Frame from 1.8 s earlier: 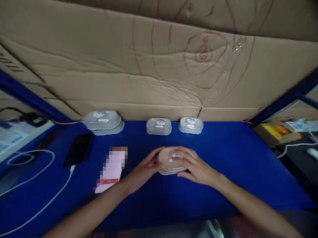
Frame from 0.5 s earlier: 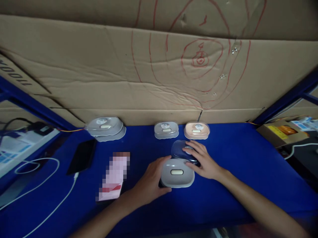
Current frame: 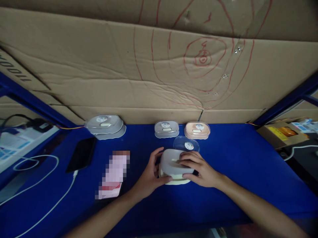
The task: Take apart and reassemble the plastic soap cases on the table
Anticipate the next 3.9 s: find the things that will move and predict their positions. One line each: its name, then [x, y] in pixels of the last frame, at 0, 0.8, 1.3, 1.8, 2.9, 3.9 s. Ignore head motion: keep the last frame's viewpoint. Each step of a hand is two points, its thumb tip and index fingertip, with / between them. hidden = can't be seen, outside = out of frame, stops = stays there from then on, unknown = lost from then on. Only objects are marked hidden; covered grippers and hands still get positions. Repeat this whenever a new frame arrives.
grey soap case tray: [176, 164] [173, 165] [173, 167] [173, 166] [214, 132] [214, 132]
clear lid of grey case: [186, 146] [186, 146] [179, 149] [175, 163] [215, 129] [215, 129]
cream base of grey case: [175, 178] [173, 167] [173, 169] [173, 168] [213, 134] [213, 134]
grey soap case tray: [166, 130] [166, 130] [166, 130] [166, 130] [179, 170] [180, 174]
clear lid of grey case: [166, 127] [166, 127] [166, 127] [166, 127] [179, 167] [187, 144]
cream base of grey case: [166, 132] [166, 132] [166, 132] [166, 132] [179, 174] [179, 180]
left hand: [172, 178]/[163, 149] [163, 157]/[168, 154] [162, 156]/[168, 156] [162, 158]/[167, 152] [172, 182]/[174, 161] [176, 195]/[169, 157]
right hand: [184, 178]/[178, 165] [180, 184]/[172, 166] [189, 163]/[182, 150] [181, 183]/[175, 169] [196, 175]/[193, 147] [184, 193]/[176, 175]

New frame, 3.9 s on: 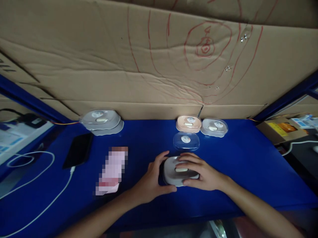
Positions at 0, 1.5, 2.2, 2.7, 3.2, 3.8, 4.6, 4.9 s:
pink soap case tray: [189, 124] [189, 124] [189, 124] [189, 124] [189, 124] [189, 124] [189, 126] [173, 153]
clear lid of pink case: [189, 122] [189, 122] [189, 122] [189, 122] [189, 122] [189, 122] [189, 124] [174, 151]
cream base of pink case: [189, 126] [189, 126] [189, 126] [189, 126] [189, 126] [189, 126] [189, 128] [173, 157]
grey soap case tray: [179, 171] [184, 159] [177, 166] [172, 167] [167, 164] [171, 166] [252, 143] [229, 130]
clear lid of grey case: [186, 141] [186, 141] [186, 141] [186, 139] [170, 161] [171, 164] [252, 140] [229, 128]
cream base of grey case: [178, 176] [177, 194] [161, 167] [173, 169] [168, 167] [170, 169] [251, 146] [228, 133]
left hand: [175, 190]/[168, 153] [166, 215]/[181, 187] [169, 184]/[163, 149] [163, 162]/[164, 154] [156, 153]/[164, 151] [159, 154]/[166, 152] [189, 136]/[190, 124] [169, 165]/[172, 152]
right hand: [182, 189]/[175, 171] [186, 184]/[179, 171] [180, 183]/[173, 171] [186, 159]/[183, 142] [181, 177]/[173, 164] [181, 182]/[171, 172] [256, 150]/[255, 141] [227, 136]/[229, 128]

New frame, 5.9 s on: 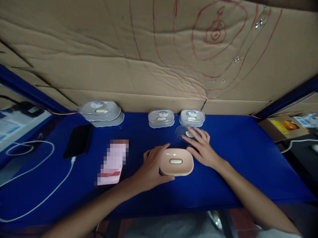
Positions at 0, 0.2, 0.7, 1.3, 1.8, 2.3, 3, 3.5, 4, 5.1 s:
pink soap case tray: [176, 162] [174, 156] [175, 160] [182, 152] [184, 151] [184, 151] [174, 158] [160, 143] [171, 155] [172, 153]
clear lid of pink case: [187, 134] [189, 134] [189, 134] [189, 134] [189, 134] [189, 134] [189, 134] [187, 137] [173, 153] [174, 150]
cream base of pink case: [176, 164] [174, 162] [176, 172] [171, 179] [168, 179] [170, 165] [173, 162] [160, 147] [171, 158] [172, 156]
left hand: [174, 178]/[171, 145] [175, 171]/[167, 141] [174, 176]/[166, 140] [165, 176]/[167, 153] [159, 155]/[162, 156] [159, 144]/[169, 150] [159, 146]/[169, 146] [149, 136]/[157, 134] [159, 144]/[173, 147] [161, 148]/[166, 146]
right hand: [186, 150]/[181, 139] [179, 175]/[173, 161] [183, 174]/[175, 163] [183, 168]/[181, 156] [174, 209]/[170, 185] [181, 187]/[180, 185] [178, 174]/[170, 167] [190, 144]/[186, 134] [180, 167]/[171, 163] [181, 164]/[176, 149]

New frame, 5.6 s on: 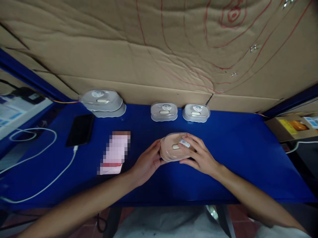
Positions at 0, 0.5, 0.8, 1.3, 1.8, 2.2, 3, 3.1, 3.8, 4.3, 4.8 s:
pink soap case tray: [175, 147] [174, 147] [201, 146] [221, 117] [192, 115] stops
clear lid of pink case: [177, 145] [175, 145] [202, 144] [222, 115] [193, 111] stops
cream base of pink case: [175, 151] [173, 150] [201, 150] [221, 120] [191, 118] stops
grey soap case tray: [164, 112] [164, 112] [164, 112] [169, 127] [178, 154] [177, 157] [178, 149] [180, 147] [175, 151] [179, 148] [171, 146]
clear lid of grey case: [165, 109] [165, 109] [165, 109] [170, 125] [180, 151] [188, 136] [192, 133] stops
cream base of grey case: [164, 114] [164, 114] [164, 114] [169, 130] [177, 159] [177, 159] [174, 160] [175, 159] [161, 147] [170, 154] [171, 148]
left hand: [164, 143]/[167, 141] [164, 142]/[169, 140] [168, 148]/[169, 130] [166, 134]/[171, 122] [174, 167]/[173, 138] [168, 172]/[172, 142] [174, 168]/[169, 135] [173, 170]/[167, 133] [169, 166]/[160, 129] [170, 161]/[167, 135] [162, 142]/[162, 136]
right hand: [181, 161]/[178, 145] [183, 160]/[179, 143] [208, 157]/[204, 143] [225, 126]/[226, 115] [177, 170]/[170, 153] [189, 147]/[184, 133] [183, 159]/[178, 151] [186, 154]/[183, 147] [183, 169]/[178, 156] [180, 165]/[178, 153] [189, 142]/[190, 126]

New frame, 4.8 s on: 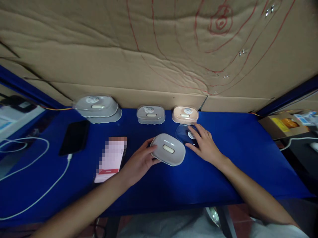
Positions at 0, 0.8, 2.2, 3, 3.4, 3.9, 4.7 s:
grey soap case tray: [168, 149] [170, 151] [196, 117] stops
clear lid of grey case: [188, 134] [174, 151] [196, 114] stops
cream base of grey case: [168, 152] [170, 154] [195, 119] stops
grey soap case tray: [151, 115] [151, 115] [175, 152] [174, 161] [177, 151] [192, 135] [184, 138]
clear lid of grey case: [151, 112] [151, 112] [175, 150] [181, 133] stops
cream base of grey case: [151, 117] [151, 117] [175, 157] [174, 163] [172, 164] [176, 180] [171, 158]
left hand: [159, 146]/[159, 140] [160, 149]/[162, 145] [166, 161]/[175, 149] [169, 176]/[168, 145] [172, 175]/[164, 138] [170, 192]/[179, 160] [172, 175]/[165, 143]
right hand: [187, 144]/[187, 128] [177, 171]/[177, 145] [211, 124]/[215, 108] [182, 157]/[178, 138] [180, 164]/[175, 154] [202, 127]/[190, 134] [190, 149]/[182, 144]

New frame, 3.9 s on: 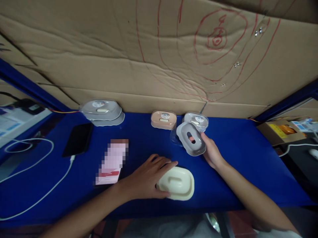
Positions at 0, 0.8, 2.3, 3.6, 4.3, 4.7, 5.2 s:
pink soap case tray: [163, 120] [163, 120] [163, 120] [165, 124] [174, 155] [173, 158] [172, 155]
clear lid of pink case: [164, 118] [164, 118] [164, 118] [165, 121] [173, 154] [179, 140] [179, 137]
cream base of pink case: [163, 123] [163, 123] [163, 123] [165, 127] [174, 160] [172, 161] [170, 168]
grey soap case tray: [191, 139] [184, 142] [167, 150] [236, 140] [194, 121] stops
clear lid of grey case: [175, 136] [175, 136] [169, 147] [237, 137] [195, 118] stops
cream base of grey case: [176, 183] [171, 161] [167, 153] [235, 142] [195, 123] stops
left hand: [169, 196]/[179, 164] [172, 179]/[165, 146] [155, 145]/[159, 137] [163, 130]/[167, 120] [168, 169]/[172, 145] [167, 173]/[167, 142] [171, 174]/[166, 140]
right hand: [201, 131]/[190, 138] [189, 153]/[182, 148] [181, 161]/[172, 150] [240, 150]/[242, 138] [182, 165]/[178, 144] [186, 149]/[183, 137] [178, 168]/[171, 155]

